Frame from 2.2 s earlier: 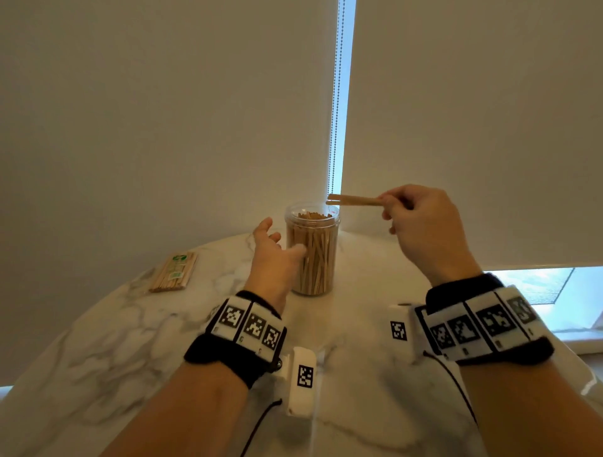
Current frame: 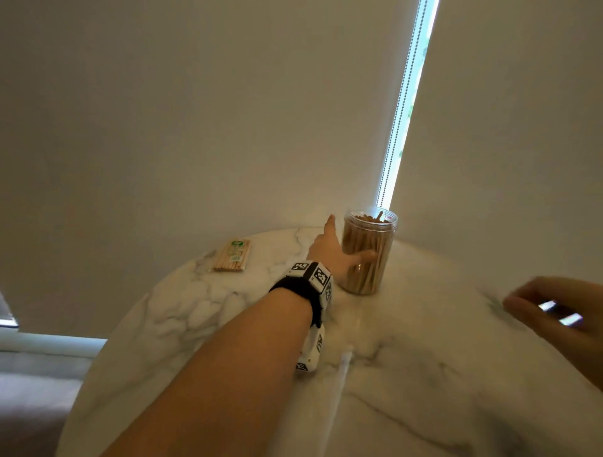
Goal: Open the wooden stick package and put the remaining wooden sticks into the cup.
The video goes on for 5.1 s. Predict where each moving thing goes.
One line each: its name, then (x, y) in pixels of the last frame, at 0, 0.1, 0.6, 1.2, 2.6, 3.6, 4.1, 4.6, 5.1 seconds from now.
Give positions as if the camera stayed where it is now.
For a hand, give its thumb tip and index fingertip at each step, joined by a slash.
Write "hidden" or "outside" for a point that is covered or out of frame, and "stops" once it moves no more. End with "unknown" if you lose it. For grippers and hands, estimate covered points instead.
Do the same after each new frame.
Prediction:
clear plastic stick package with green label: (233, 255) (233, 255) hidden hidden outside (455, 295) (370, 230) hidden hidden
large bundle of wooden sticks: hidden hidden hidden hidden hidden (413, 336) (385, 321) (417, 350) (386, 386)

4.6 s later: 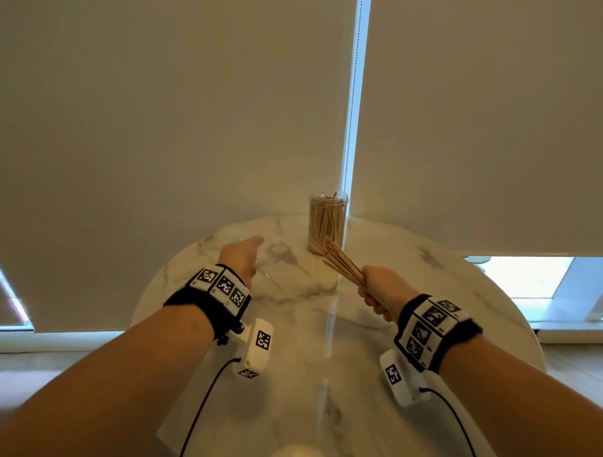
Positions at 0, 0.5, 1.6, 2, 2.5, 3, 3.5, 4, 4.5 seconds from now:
large bundle of wooden sticks: (349, 269) (328, 286) (300, 271) (245, 260) (248, 261) (266, 240) (303, 238) (296, 212) (331, 222)
single wooden stick: hidden hidden hidden (264, 291) (340, 282) (351, 279) (338, 241) hidden hidden
left hand: (265, 237)/(258, 244) (340, 311)/(322, 291) (308, 282)/(297, 291) (255, 269)/(248, 284) (256, 271)/(250, 282) (285, 225)/(280, 237) (308, 218)/(318, 220) (303, 196)/(309, 207) (348, 231)/(337, 241)
right hand: (366, 273)/(361, 290) (337, 274)/(342, 279) (318, 244)/(318, 251) (272, 302)/(290, 303) (358, 294)/(362, 298) (361, 294)/(368, 297) (333, 235)/(334, 245) (310, 237)/(318, 253) (374, 166)/(365, 170)

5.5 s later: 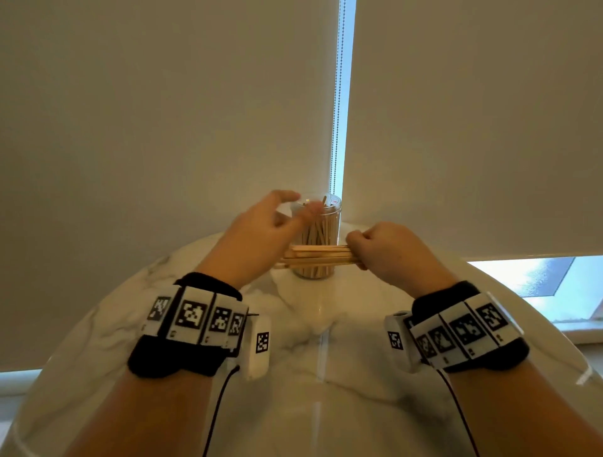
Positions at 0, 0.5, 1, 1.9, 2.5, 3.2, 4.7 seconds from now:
large bundle of wooden sticks: (322, 255) (321, 236) (325, 238) (350, 176) (319, 190) (314, 202) (312, 201)
left hand: (316, 200)/(304, 195) (292, 183)/(309, 211) (311, 195)/(315, 224) (322, 229)/(271, 198) (342, 221)/(298, 192) (338, 223)/(295, 194) (337, 224)/(298, 194)
right hand: (353, 232)/(365, 260) (353, 218)/(356, 255) (337, 201)/(345, 247) (368, 155)/(377, 177) (318, 158)/(334, 164) (302, 181)/(311, 173) (310, 185)/(311, 187)

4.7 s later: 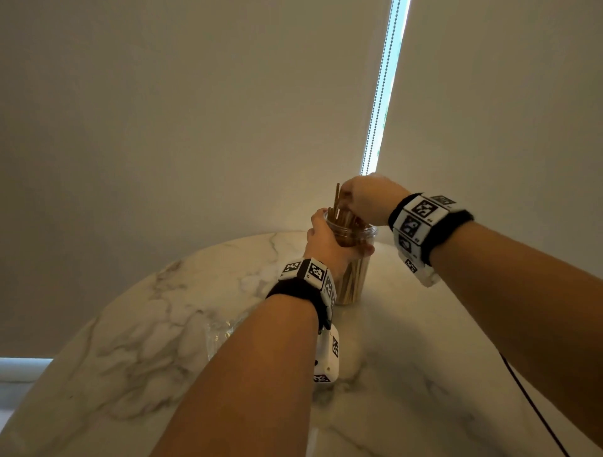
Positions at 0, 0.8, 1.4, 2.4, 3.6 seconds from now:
right hand: (345, 201)/(345, 202) (344, 195)/(342, 204) (335, 208)/(330, 198) (335, 219)/(334, 223) (334, 212)/(339, 220)

